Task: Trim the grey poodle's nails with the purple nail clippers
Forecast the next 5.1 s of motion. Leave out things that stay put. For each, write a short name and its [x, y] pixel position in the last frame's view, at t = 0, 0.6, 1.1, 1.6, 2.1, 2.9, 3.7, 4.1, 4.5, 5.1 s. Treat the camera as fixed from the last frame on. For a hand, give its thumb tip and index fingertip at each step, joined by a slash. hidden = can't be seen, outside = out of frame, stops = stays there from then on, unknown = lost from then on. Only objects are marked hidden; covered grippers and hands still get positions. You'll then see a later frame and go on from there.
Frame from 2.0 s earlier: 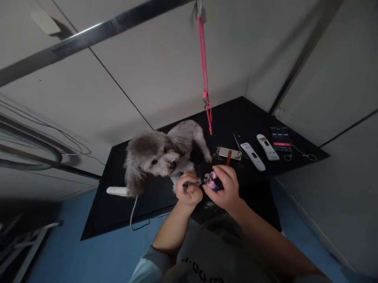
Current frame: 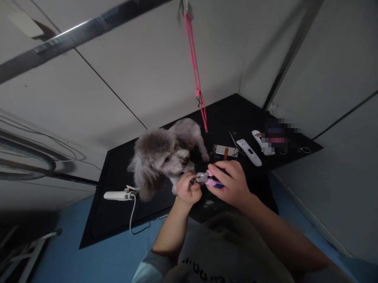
purple nail clippers: [210, 180] [211, 183] [213, 182] [214, 179] [212, 182] [200, 185] [199, 175] [199, 171] [231, 176] [255, 180]
grey poodle: [168, 153] [168, 155] [166, 156] [165, 157] [160, 161] [163, 153] [164, 157] [167, 157] [164, 151] [185, 137]
left hand: [197, 185]/[198, 178] [199, 186]/[201, 184] [203, 186]/[204, 184] [203, 183]/[201, 183] [187, 186]/[190, 179] [181, 188]/[185, 178] [197, 194]/[203, 197] [197, 202]/[199, 190] [209, 195]/[213, 185] [235, 189]/[237, 184]
right hand: [209, 178]/[205, 167] [210, 181]/[205, 170] [213, 180]/[208, 169] [214, 177]/[210, 167] [210, 180]/[209, 167] [201, 181]/[195, 170] unknown

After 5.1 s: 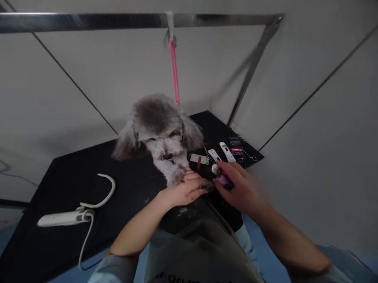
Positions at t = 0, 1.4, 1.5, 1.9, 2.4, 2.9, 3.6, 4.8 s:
purple nail clippers: [222, 178] [225, 180] [233, 178] [208, 192] [251, 182] [256, 177] [244, 174] [233, 182]
grey poodle: [164, 141] [164, 132] [163, 132] [165, 133] [166, 138] [160, 141] [157, 146] [155, 146]
left hand: [207, 188]/[209, 184] [210, 178]/[214, 174] [210, 179]/[214, 173] [199, 191]/[205, 172] [197, 172]/[201, 165] [211, 180]/[214, 173] [213, 176]/[217, 172] [216, 180]/[216, 181]
right hand: [215, 177]/[214, 161] [226, 178]/[222, 165] [220, 180]/[223, 165] [195, 195]/[196, 180] [225, 180]/[240, 170] [232, 177]/[242, 166] [226, 172]/[238, 160] [246, 171]/[226, 164]

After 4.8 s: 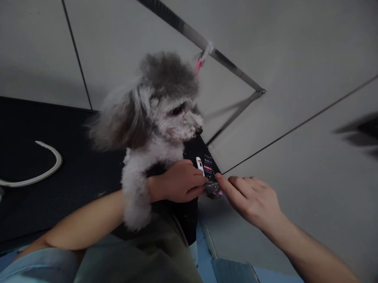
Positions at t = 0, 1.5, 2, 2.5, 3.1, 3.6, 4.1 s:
purple nail clippers: [219, 191] [218, 183] [220, 183] [220, 184] [222, 182] [223, 184] [220, 185]
left hand: [203, 186]/[200, 187] [206, 179]/[206, 179] [206, 175]/[206, 176] [207, 175]/[207, 176] [204, 173]/[206, 175] [206, 174]/[210, 176] [205, 175]/[207, 179]
right hand: [229, 185]/[218, 175] [219, 178]/[218, 167] [221, 178]/[222, 167] [221, 179]/[221, 167] [223, 177]/[224, 167] [225, 179]/[224, 168] [222, 180]/[218, 168]

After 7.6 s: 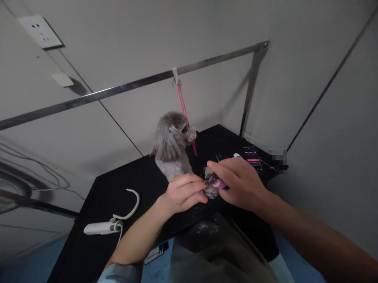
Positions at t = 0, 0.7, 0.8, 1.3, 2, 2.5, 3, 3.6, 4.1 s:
purple nail clippers: [218, 183] [222, 188] [222, 189] [220, 189] [211, 188] [211, 188] [207, 193] [209, 189] [204, 196]
grey poodle: [174, 153] [171, 157] [173, 158] [179, 160] [180, 162] [180, 162] stops
left hand: [207, 200]/[207, 187] [212, 198]/[210, 185] [211, 196]/[210, 186] [210, 193]/[209, 188] [198, 188]/[199, 185] [198, 189]/[198, 188] [193, 190]/[194, 188] [190, 190]/[193, 187] [189, 191]/[192, 189]
right hand: [215, 177]/[206, 164] [226, 180]/[212, 170] [226, 180]/[212, 170] [222, 183]/[210, 171] [212, 183]/[202, 171] [213, 185]/[203, 173] [204, 191]/[197, 179] [204, 190]/[199, 177] [201, 194]/[195, 182]

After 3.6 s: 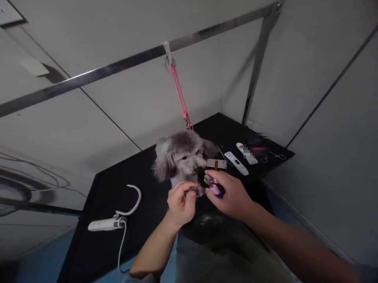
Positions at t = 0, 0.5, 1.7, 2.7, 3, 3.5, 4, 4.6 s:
purple nail clippers: [214, 187] [209, 195] [227, 202] [214, 208] [214, 207] [216, 210] [214, 208] [202, 195]
grey poodle: [182, 160] [183, 160] [191, 165] stops
left hand: [194, 190]/[197, 186] [192, 191]/[196, 189] [198, 204]/[202, 200] [194, 197]/[197, 192] [194, 195]/[196, 191] [197, 197]/[200, 193] [198, 199]/[202, 195] [208, 234]/[213, 223]
right hand: [209, 188]/[203, 174] [206, 192]/[198, 180] [217, 195]/[214, 190] [214, 203]/[206, 191] [216, 202]/[207, 190] [216, 202]/[207, 190] [215, 200]/[207, 191] [194, 200]/[192, 200]

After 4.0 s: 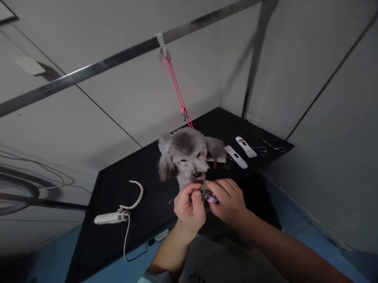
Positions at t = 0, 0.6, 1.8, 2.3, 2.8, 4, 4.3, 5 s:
purple nail clippers: [211, 198] [200, 187] [202, 202] [202, 202] [205, 204] [200, 209] [199, 207] [203, 205]
grey poodle: [187, 158] [188, 159] [186, 157] [194, 159] stops
left hand: [195, 190]/[198, 187] [204, 222]/[210, 212] [185, 197]/[191, 206] [189, 196]/[198, 199] [188, 198]/[195, 216] [188, 199]/[198, 222] [188, 197]/[197, 221] [187, 197]/[195, 220]
right hand: [212, 191]/[204, 183] [192, 192]/[191, 192] [194, 206]/[197, 197] [195, 202]/[196, 200] [199, 205]/[195, 197] [201, 204]/[193, 197] [200, 203]/[193, 196] [202, 201]/[196, 195]

